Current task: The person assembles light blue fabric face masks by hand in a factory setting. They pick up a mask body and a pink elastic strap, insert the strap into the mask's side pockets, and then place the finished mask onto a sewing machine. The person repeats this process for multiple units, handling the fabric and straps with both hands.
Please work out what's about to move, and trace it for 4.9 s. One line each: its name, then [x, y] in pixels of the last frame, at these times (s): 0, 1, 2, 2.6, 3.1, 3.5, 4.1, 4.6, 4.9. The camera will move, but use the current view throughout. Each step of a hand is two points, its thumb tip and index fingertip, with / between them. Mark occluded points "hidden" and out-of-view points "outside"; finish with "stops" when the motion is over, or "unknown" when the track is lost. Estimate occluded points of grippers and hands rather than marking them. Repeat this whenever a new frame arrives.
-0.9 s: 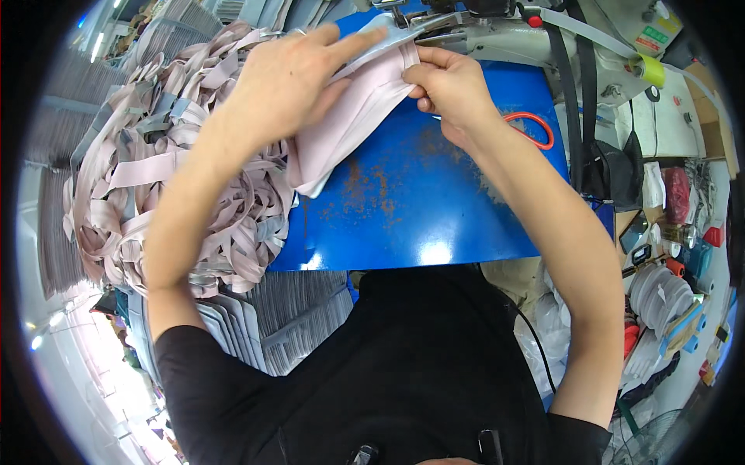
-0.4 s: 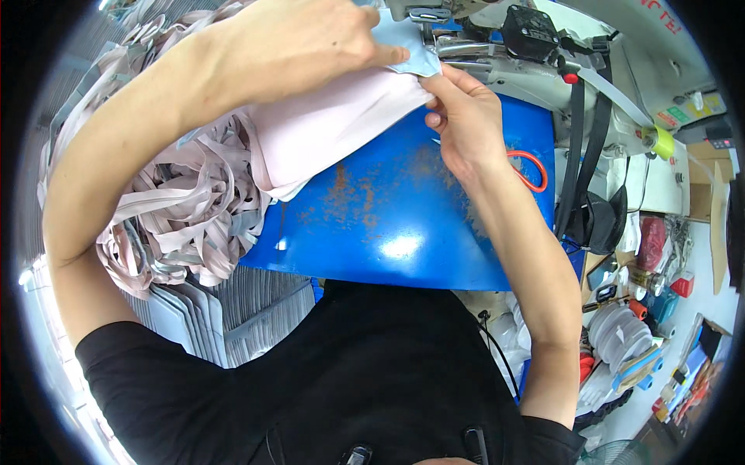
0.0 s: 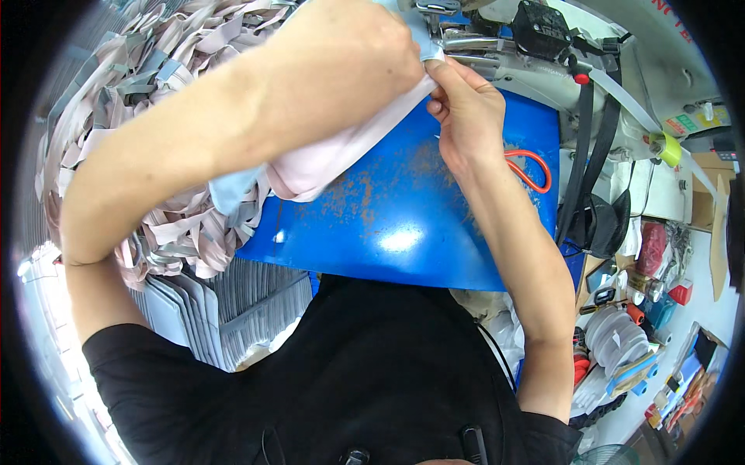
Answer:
light blue and pink fabric pouch: [326, 116] [370, 147] [368, 58] [344, 66] [310, 58] [305, 82] [363, 115] [328, 73] [328, 55]
left hand: [374, 69]/[394, 47] [421, 233]/[441, 222] [360, 72]/[419, 41] [333, 67]/[406, 61] [364, 65]/[373, 43] [409, 90]/[417, 64] [408, 169]/[430, 141] [415, 105]/[443, 91] [409, 69]/[445, 48]
right hand: [430, 65]/[429, 58] [446, 210]/[439, 189] [429, 63]/[426, 58] [428, 93]/[429, 77] [425, 64]/[426, 60] [435, 70]/[433, 63] [440, 158]/[440, 129] [429, 96]/[423, 83] [427, 68]/[426, 65]

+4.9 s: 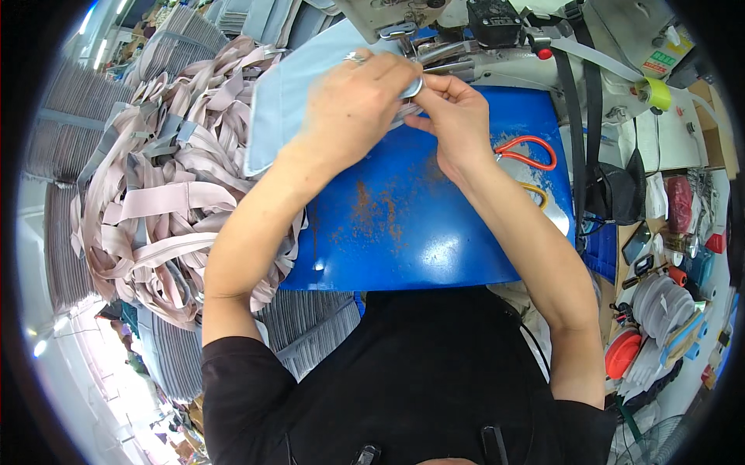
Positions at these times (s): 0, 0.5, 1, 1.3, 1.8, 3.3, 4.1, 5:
light blue and pink fabric pouch: [324, 95] [325, 109] [305, 111] [296, 124] [330, 164] [372, 154] [365, 156] [338, 90]
left hand: [395, 91]/[419, 65] [362, 107]/[404, 86] [372, 86]/[401, 68] [375, 84]/[397, 67] [408, 102]/[410, 78] [303, 163]/[283, 137] [311, 192]/[285, 161] [277, 107]/[267, 88]
right hand: [412, 86]/[411, 83] [412, 100]/[416, 88] [408, 82]/[413, 80] [411, 79]/[415, 81] [413, 78]/[415, 82] [467, 87]/[448, 84] [450, 157]/[437, 135] unknown

